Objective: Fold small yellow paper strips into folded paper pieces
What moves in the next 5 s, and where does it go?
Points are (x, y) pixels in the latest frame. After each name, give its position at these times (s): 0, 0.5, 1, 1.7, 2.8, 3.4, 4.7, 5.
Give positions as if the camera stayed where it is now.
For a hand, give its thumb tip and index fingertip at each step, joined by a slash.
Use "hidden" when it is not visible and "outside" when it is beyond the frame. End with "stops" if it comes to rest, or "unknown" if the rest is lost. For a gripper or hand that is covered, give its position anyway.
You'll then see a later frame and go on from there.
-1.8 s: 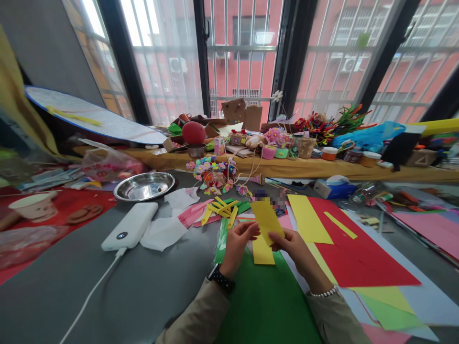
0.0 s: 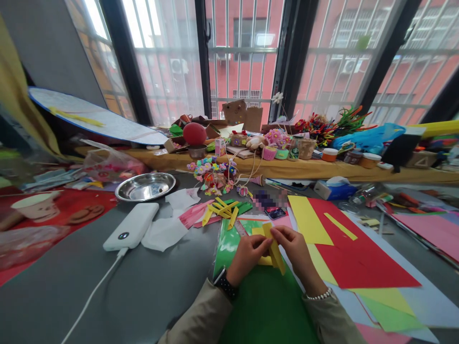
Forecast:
small yellow paper strip: (275, 248) (275, 249) (271, 246) (261, 235) (271, 253) (273, 253) (268, 247) (273, 244)
left hand: (273, 241)/(273, 252) (275, 246)/(275, 251) (270, 240)/(270, 244) (261, 231)/(262, 237) (268, 238)/(268, 242) (270, 242)/(269, 245) (266, 237)/(266, 242) (270, 242)/(268, 244)
right hand: (272, 231)/(269, 232) (272, 230)/(269, 236) (272, 232)/(269, 236) (267, 238)/(267, 243) (272, 233)/(271, 237) stops

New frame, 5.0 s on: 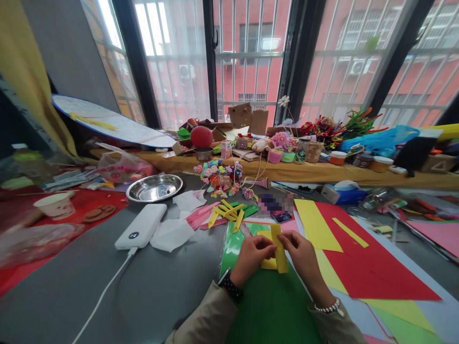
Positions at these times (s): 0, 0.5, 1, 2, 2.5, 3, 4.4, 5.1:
small yellow paper strip: (280, 248) (275, 243) (272, 238) (265, 230) (260, 234) (267, 236) stops
left hand: (277, 246)/(275, 248) (276, 243)/(274, 247) (271, 238)/(271, 243) (272, 237)/(272, 244) (266, 232)/(265, 233) (264, 234)/(264, 222) (266, 239)/(269, 243) (260, 234)/(264, 236)
right hand: (280, 235)/(279, 239) (279, 236)/(278, 240) (277, 238)/(275, 241) (278, 236)/(277, 240) (273, 241)/(271, 249) (281, 236)/(277, 236) (276, 241)/(272, 240) (286, 235)/(283, 237)

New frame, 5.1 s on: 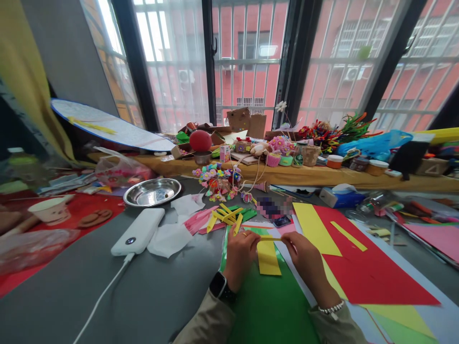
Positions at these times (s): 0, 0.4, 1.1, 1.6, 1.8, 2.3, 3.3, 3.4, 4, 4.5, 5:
left hand: (259, 238)/(263, 241) (251, 233)/(255, 230) (266, 247)/(268, 249) (255, 237)/(257, 234) (266, 246)/(268, 247) (260, 242)/(261, 244) (261, 244)/(263, 246) (259, 243)/(261, 244) (264, 245)/(267, 248) (261, 244)/(265, 247) (254, 240)/(258, 240)
right hand: (285, 240)/(282, 241) (289, 239)/(287, 240) (273, 246)/(272, 247) (277, 244)/(275, 246) (273, 246)/(270, 247) (285, 241)/(281, 239) (278, 242)/(276, 246) (280, 241)/(278, 244) (273, 244)/(268, 247) (277, 243)/(275, 237) (279, 243)/(275, 243)

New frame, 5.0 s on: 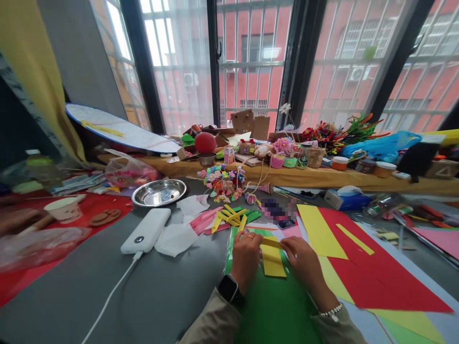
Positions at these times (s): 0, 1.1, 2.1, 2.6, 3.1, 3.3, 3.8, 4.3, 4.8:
small yellow paper strip: (272, 243) (276, 241) (273, 246) (267, 234) (271, 240) (273, 240) (276, 251) (274, 256) (279, 260)
left hand: (258, 241)/(262, 241) (265, 245)/(268, 247) (267, 245)/(269, 245) (255, 240)/(259, 239) (256, 239)/(260, 241) (255, 236)/(258, 235) (273, 243)/(274, 235) (278, 248)/(277, 245) (277, 248)/(280, 243)
right hand: (283, 244)/(280, 245) (289, 241)/(286, 242) (278, 245)/(274, 247) (291, 238)/(288, 238) (283, 243)/(281, 245) (283, 243)/(280, 245) (277, 245)/(271, 248) (280, 241)/(276, 242) (283, 241)/(279, 242)

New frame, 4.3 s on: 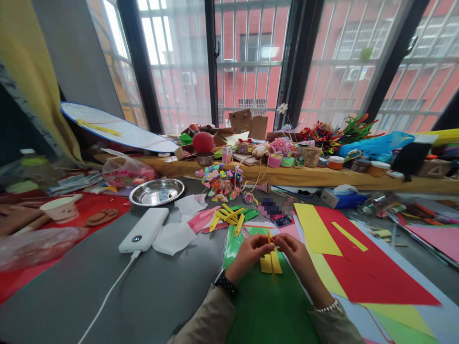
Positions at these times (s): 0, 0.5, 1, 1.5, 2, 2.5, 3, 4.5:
small yellow paper strip: (271, 253) (275, 257) (272, 259) (270, 262) (267, 259) (268, 259) (267, 260) (271, 267)
left hand: (275, 246)/(274, 243) (274, 245)/(277, 241) (272, 244)/(274, 244) (271, 241)/(269, 248) (266, 236)/(265, 249) (268, 238)/(269, 242) (270, 241)/(272, 240) (275, 249)/(276, 253)

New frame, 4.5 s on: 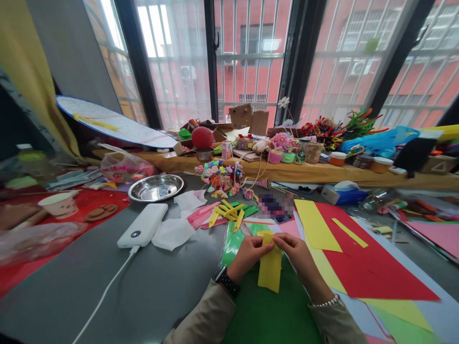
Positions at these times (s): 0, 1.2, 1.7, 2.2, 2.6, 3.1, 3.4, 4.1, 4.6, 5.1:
small yellow paper strip: (270, 263) (269, 261) (269, 262) (267, 261) (265, 258) (265, 260) (266, 263) (269, 258) (268, 223) (263, 224)
left hand: (274, 246)/(275, 249) (276, 246)/(275, 251) (276, 247)/(276, 250) (274, 246)/(274, 251) (272, 242)/(272, 249) (272, 242)/(273, 247) (275, 247)/(274, 253) (276, 248)/(273, 254) (270, 237)/(269, 238) (261, 229)/(261, 233)
right hand: (275, 239)/(272, 240) (276, 237)/(274, 241) (278, 237)/(277, 243) (277, 236)/(278, 245) (276, 238)/(278, 247) (276, 238)/(278, 247) (277, 237)/(279, 246) (278, 237)/(280, 243) (277, 236)/(279, 239) (264, 249)/(266, 249)

